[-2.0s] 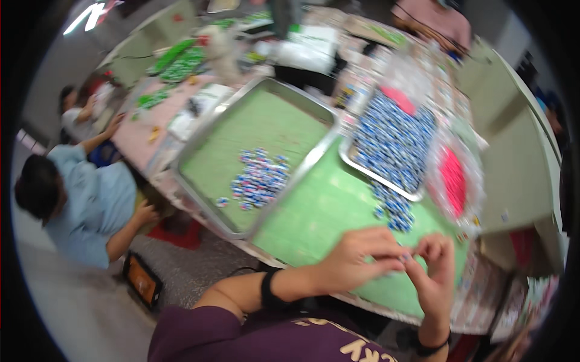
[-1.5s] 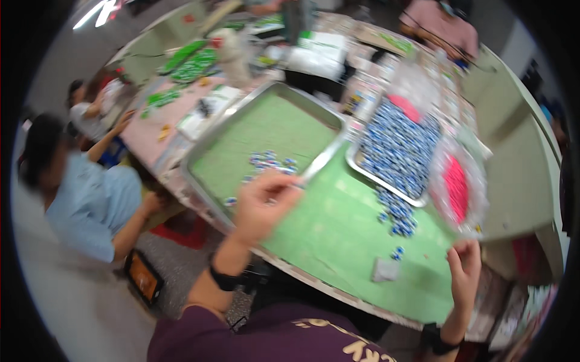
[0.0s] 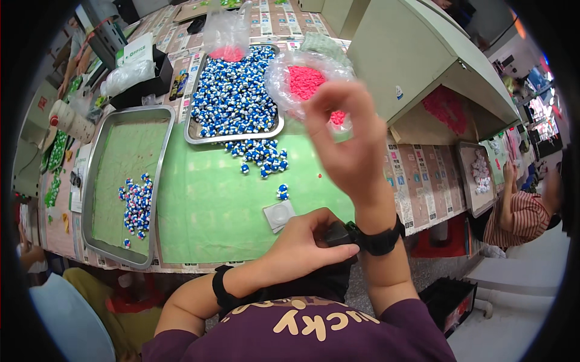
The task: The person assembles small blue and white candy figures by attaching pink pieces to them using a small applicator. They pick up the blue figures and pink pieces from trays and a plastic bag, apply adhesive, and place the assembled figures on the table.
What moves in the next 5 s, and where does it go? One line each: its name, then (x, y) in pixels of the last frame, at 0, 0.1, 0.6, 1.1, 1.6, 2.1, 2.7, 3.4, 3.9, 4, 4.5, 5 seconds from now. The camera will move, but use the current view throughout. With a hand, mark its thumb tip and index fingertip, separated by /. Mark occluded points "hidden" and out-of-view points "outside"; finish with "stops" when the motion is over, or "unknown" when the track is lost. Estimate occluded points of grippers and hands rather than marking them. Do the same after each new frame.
blue and white figure: (245, 169) (245, 169) (245, 169) (246, 167) (217, 174) (228, 182) hidden hidden hidden hidden hidden (266, 195)
tiny pink piece: (320, 176) (320, 176) (320, 176) (320, 176) (320, 176) (320, 176) (319, 193) (318, 214) (289, 199) (286, 196) (288, 194) (287, 191)
left hand: (353, 252)/(340, 235) (356, 257)/(343, 237) (285, 196)/(285, 178) (251, 174)/(245, 161) (211, 171)/(221, 163) (231, 184)/(238, 171) (223, 177)/(230, 164) (251, 185)/(260, 179) (277, 201)/(286, 201) (276, 201)/(284, 201) (276, 199)/(272, 193) (270, 196)/(272, 187)
right hand: (310, 110)/(318, 103) (350, 93)/(356, 86) (356, 123)/(361, 118) (327, 173)/(331, 168) (325, 178)/(320, 171) (336, 170)/(334, 161) (327, 255)/(323, 252) (324, 223)/(317, 214) (291, 204)/(289, 197) (289, 202)/(291, 197) (287, 196)/(299, 175) (284, 192)/(298, 176)

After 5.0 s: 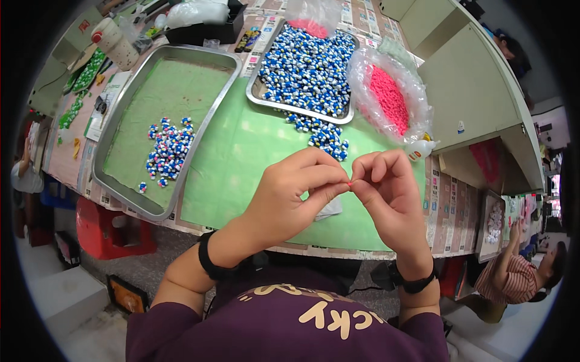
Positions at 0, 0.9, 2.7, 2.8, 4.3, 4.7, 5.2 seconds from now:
blue and white figure: (345, 183) (298, 172) (334, 193) (332, 192) (301, 179) (312, 190) (325, 203)
tiny pink piece: (350, 184) (340, 194) (357, 201) (360, 197) (374, 194) (370, 206) (361, 228)
left hand: (337, 184)/(343, 176) (295, 178)/(301, 157) (328, 209)/(330, 188) (327, 209)/(328, 188) (299, 190)/(299, 169) (348, 225)/(357, 221) (350, 230)/(356, 225)
right hand: (354, 184)/(375, 174) (346, 192)/(358, 184) (360, 198)/(389, 201) (363, 196)/(391, 198) (379, 196)/(389, 195) (361, 228)/(387, 230) (358, 234)/(385, 233)

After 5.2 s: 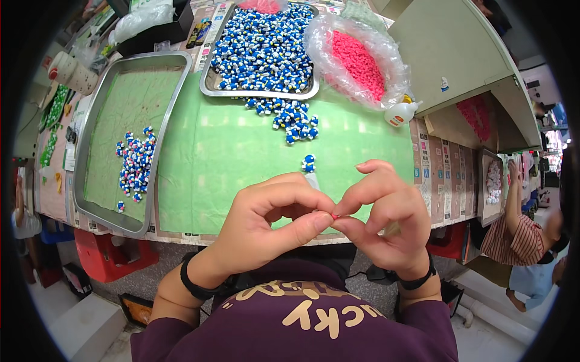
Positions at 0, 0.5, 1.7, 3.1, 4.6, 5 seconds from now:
blue and white figure: (287, 194) (307, 207) hidden (259, 195) (362, 175) (329, 150)
tiny pink piece: (335, 216) (323, 206) (341, 181) hidden hidden hidden
left hand: (324, 220)/(330, 213) (313, 209)/(315, 199) (302, 194)/(311, 180) (250, 209)/(241, 191) (138, 118)/(168, 159) (103, 19)/(127, 48)
right hand: (334, 223)/(363, 221) (340, 220)/(370, 206) (355, 183)/(371, 177) (389, 141)/(389, 136) (361, 185)/(362, 173) (248, 291)/(240, 217)

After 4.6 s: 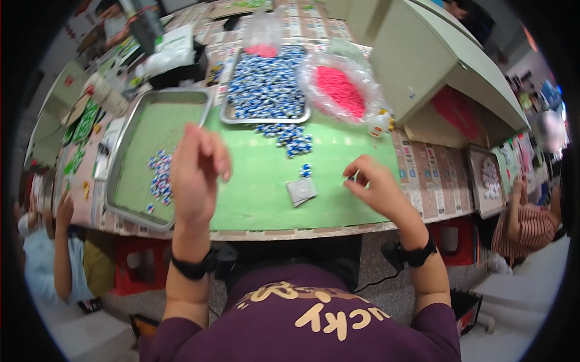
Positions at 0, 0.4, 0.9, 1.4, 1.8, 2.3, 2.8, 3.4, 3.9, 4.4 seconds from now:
blue and white figure: (351, 179) (320, 160) stops
left hand: (186, 125)/(203, 152) (165, 60)/(184, 81) (267, 99)/(256, 109) (219, 73)/(229, 85) (223, 67)/(232, 83) (389, 193)/(372, 176) (383, 194)/(372, 182) (264, 35)/(265, 35) (254, 21)/(249, 9) (278, 7)/(274, 14)
right hand: (349, 186)/(349, 175) (253, 257)/(250, 200) (219, 218)/(229, 201) (216, 228)/(225, 202) (356, 86)/(350, 91) (352, 15)/(355, 16) (350, 55)/(351, 57) (407, 102)/(404, 103) (388, 157)/(386, 159) (399, 146)/(395, 148)

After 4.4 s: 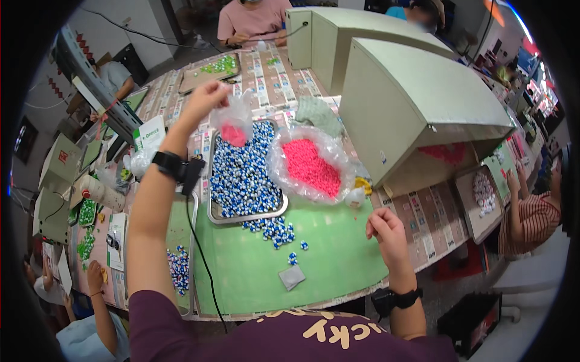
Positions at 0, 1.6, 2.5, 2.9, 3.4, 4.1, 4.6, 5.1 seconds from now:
small clear bag of pink pieces: (233, 124) (336, 231) (338, 232) (333, 236) (336, 238) (335, 231) stops
left hand: (230, 88)/(228, 95) (299, 232)/(298, 228) (304, 226)/(308, 209) (295, 229)/(307, 208) (311, 213)/(321, 203) (316, 217)/(315, 217) (315, 230)/(323, 200) (316, 231)/(338, 218)
right hand: (373, 216)/(370, 219) (363, 189)/(364, 186) (372, 206)/(370, 191) (351, 237)/(356, 233) (359, 239)/(363, 235) (365, 227)/(366, 217) (356, 248)/(358, 234) (359, 238)/(360, 222)

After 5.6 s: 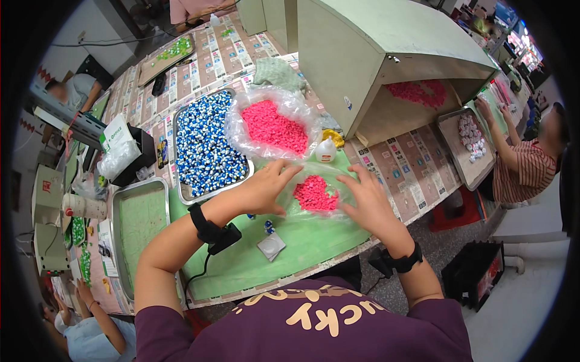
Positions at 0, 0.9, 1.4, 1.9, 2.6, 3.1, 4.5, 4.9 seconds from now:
small bright pink piece: hidden hidden hidden (326, 182) (333, 191) (332, 178) (471, 166) hidden
right hand: (344, 197)/(343, 178) (331, 178)/(324, 174) (329, 182)/(324, 175) (331, 182)/(331, 173) (339, 195)/(336, 176) (335, 180)/(330, 170) (483, 162)/(475, 154) (497, 169)/(489, 161)

